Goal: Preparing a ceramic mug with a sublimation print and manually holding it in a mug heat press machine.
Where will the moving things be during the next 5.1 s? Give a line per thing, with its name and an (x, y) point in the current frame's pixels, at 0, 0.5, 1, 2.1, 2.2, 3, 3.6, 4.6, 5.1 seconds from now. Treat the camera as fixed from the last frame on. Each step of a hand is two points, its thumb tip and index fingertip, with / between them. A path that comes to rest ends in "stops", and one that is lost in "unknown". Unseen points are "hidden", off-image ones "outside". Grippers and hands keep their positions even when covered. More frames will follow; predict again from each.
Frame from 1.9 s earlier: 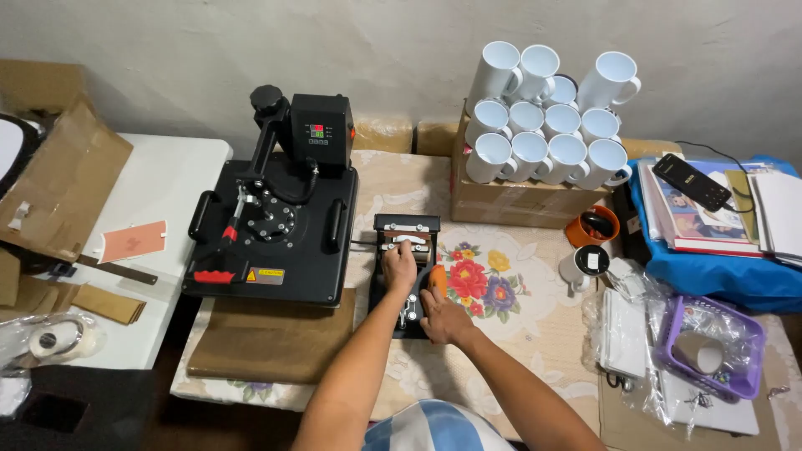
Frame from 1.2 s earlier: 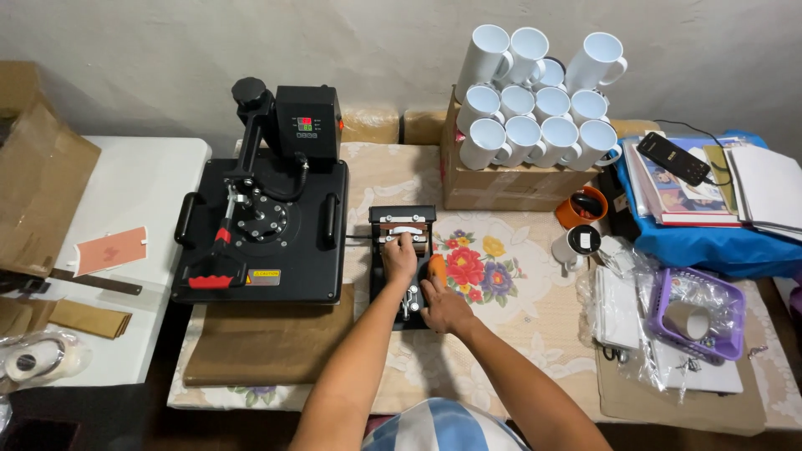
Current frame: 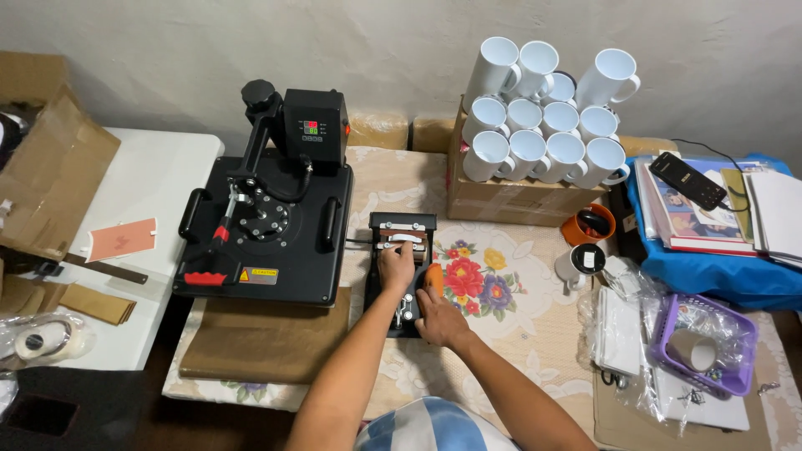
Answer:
black mug press lever: (397, 259) (398, 259) (398, 260) (397, 259) (396, 259) (397, 259) (396, 259) (396, 260) (395, 286)
left hand: (408, 244)/(413, 259) (408, 243)/(412, 260) (409, 241)/(412, 258) (398, 240)/(408, 257) (398, 242)/(407, 258) (401, 244)/(410, 259) (399, 243)/(408, 256) (403, 246)/(411, 255) (404, 267)/(409, 285)

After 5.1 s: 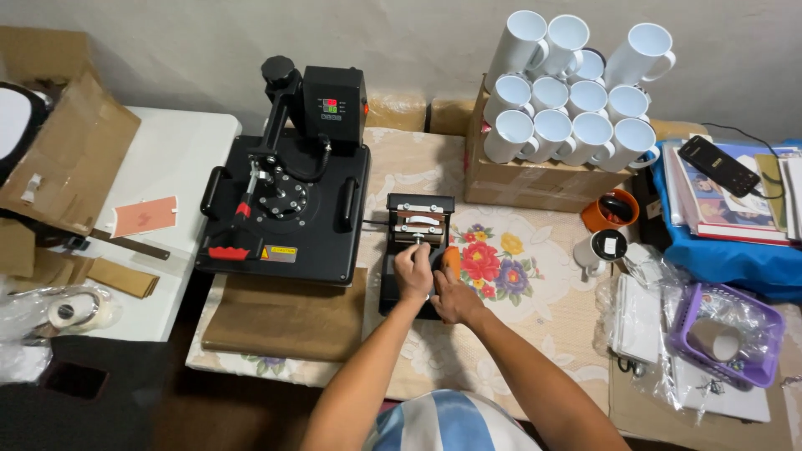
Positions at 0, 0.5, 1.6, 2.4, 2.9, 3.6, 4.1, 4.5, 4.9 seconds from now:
orange cloth: (451, 261) (450, 260) (453, 267) (451, 201) (414, 217) (463, 231) (527, 271) (537, 291) (590, 302)
white ceramic mug: (421, 222) (421, 222) (421, 222) (421, 222) (431, 224) (445, 228) (506, 262) (520, 282) (571, 289)
curled brown protective sheet: hidden hidden hidden hidden hidden hidden (481, 269) (487, 296) (487, 296)
black mug press lever: (415, 263) (406, 348) (414, 336) (421, 340) (411, 332) (417, 333) (415, 344) stops
left hand: (424, 246)/(428, 264) (426, 353)/(420, 364) (428, 377)/(430, 360) (438, 262)/(434, 264) (414, 313)/(414, 315) (431, 316)/(429, 319) (483, 336)/(481, 337) (497, 362)/(495, 360) (498, 314)/(473, 314)
right hand: (431, 298)/(434, 272) (429, 294)/(435, 271) (447, 298)/(438, 275) (448, 226)/(447, 197) (414, 232)/(418, 218) (479, 238)/(480, 237) (523, 286)/(531, 275) (537, 308)/(545, 298) (582, 320)/(589, 307)

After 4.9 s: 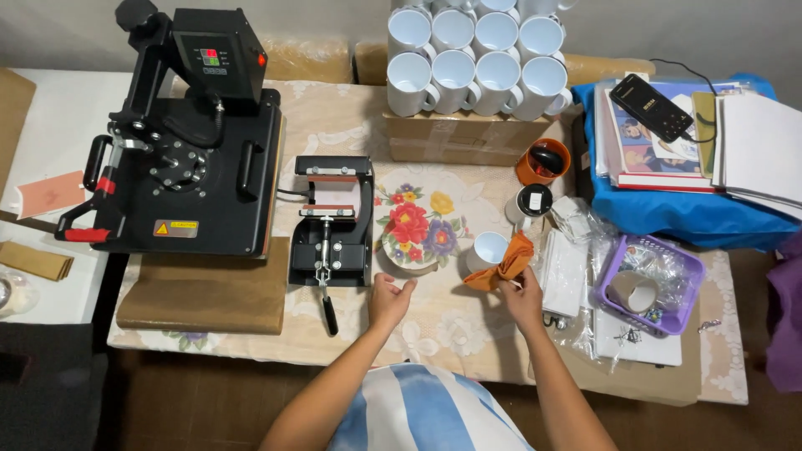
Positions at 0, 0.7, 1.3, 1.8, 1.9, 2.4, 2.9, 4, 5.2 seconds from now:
orange cloth: (506, 264) (479, 272) (334, 285) (213, 314) (183, 328) (20, 410) outside outside outside
white ceramic mug: (487, 252) (434, 252) (268, 282) (129, 342) (98, 361) outside outside outside outside
left hand: (414, 281)/(393, 281) (442, 310)/(431, 292) (259, 345)/(244, 336) (85, 422)/(78, 416) (52, 448)/(49, 449) outside outside outside outside
right hand: (497, 283)/(505, 269) (440, 289)/(460, 265) (300, 318)/(301, 310) (166, 366)/(177, 362) (143, 381)/(154, 378) outside outside outside outside

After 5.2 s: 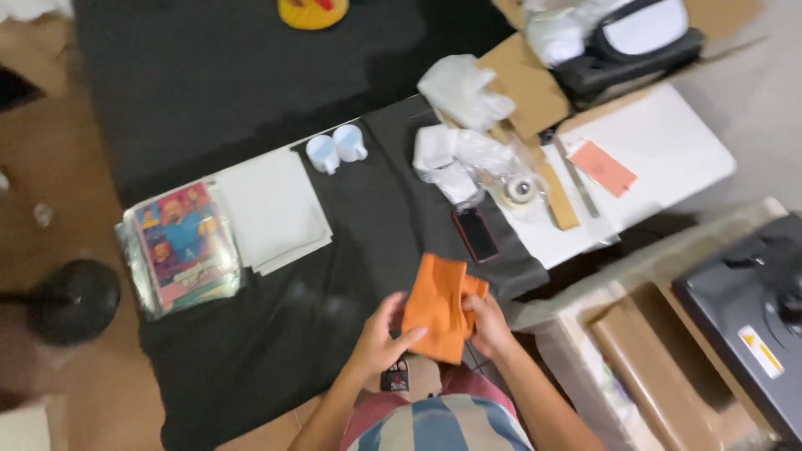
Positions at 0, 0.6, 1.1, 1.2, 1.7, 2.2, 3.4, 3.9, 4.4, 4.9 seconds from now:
orange cloth: (441, 307) (653, 447) outside outside outside outside outside stops
left hand: (421, 328)/(406, 294) (604, 424)/(599, 406) outside outside outside outside outside outside outside outside
right hand: (463, 310)/(460, 300) (633, 435)/(625, 435) outside outside outside outside outside outside outside outside

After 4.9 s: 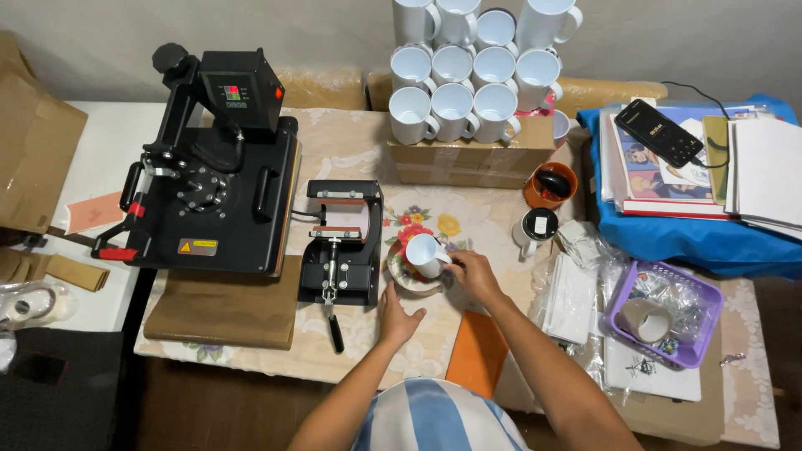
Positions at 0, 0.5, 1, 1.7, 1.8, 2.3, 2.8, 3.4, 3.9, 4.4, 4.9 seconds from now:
white ceramic mug: (425, 254) (411, 268) (401, 276) (403, 300) (402, 301) (407, 321) (422, 322) (432, 305) (427, 310) (419, 316) (417, 317)
curled brown protective sheet: (411, 281) (413, 289) (397, 303) (387, 314) (386, 315) (381, 322) (386, 320) (405, 282) (417, 272) stops
left hand: (424, 312)/(390, 282) (423, 292)/(397, 264) (395, 280)/(407, 271) (372, 292)/(425, 285) (368, 294)/(426, 285) (364, 281)/(429, 283) (381, 279)/(440, 290) (401, 277)/(412, 292) (404, 283)/(434, 273) (413, 293)/(441, 286) (414, 295)/(438, 283)
right hand: (443, 264)/(445, 256) (434, 279)/(432, 271) (416, 297)/(415, 281) (400, 334)/(421, 294) (400, 336)/(422, 296) (416, 379)/(421, 278) (435, 355)/(427, 285) (440, 337)/(447, 272) (429, 344)/(430, 276) (427, 348)/(434, 295) (450, 315)/(440, 317)

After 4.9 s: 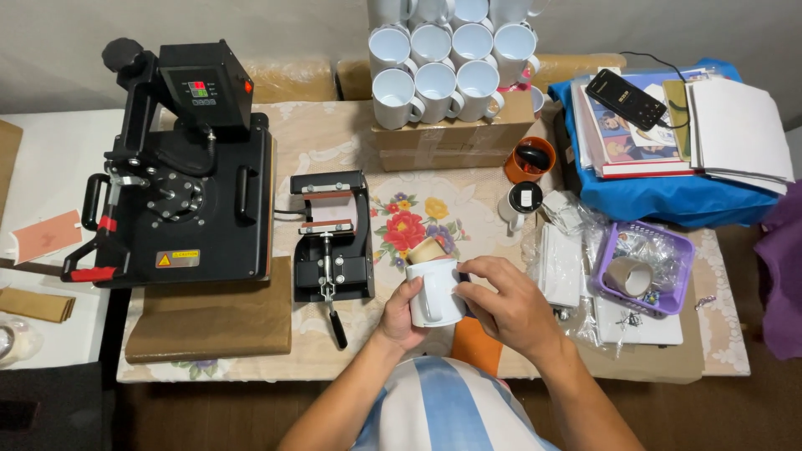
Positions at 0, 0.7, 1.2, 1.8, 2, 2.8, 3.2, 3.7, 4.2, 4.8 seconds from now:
white ceramic mug: (435, 293) (434, 294) (453, 304) (445, 288) (445, 286) (439, 285) (438, 295) (439, 298) (439, 296) (441, 302)
left hand: (423, 274)/(445, 261) (404, 279)/(452, 261) (434, 272)/(465, 274) (432, 279)/(441, 264) (439, 280)/(441, 264) (444, 280)/(443, 261) (435, 290)/(437, 266) (437, 284)/(445, 268) (440, 278)/(445, 270) (443, 279)/(454, 274)
right hand: (466, 288)/(457, 291) (461, 352)/(472, 289) (441, 359)/(473, 260) (451, 336)/(474, 261) (445, 330)/(465, 267) (462, 292)/(461, 271) (470, 283)/(463, 277) (463, 289)/(457, 283) (468, 286)/(458, 289) (472, 290)/(461, 300)

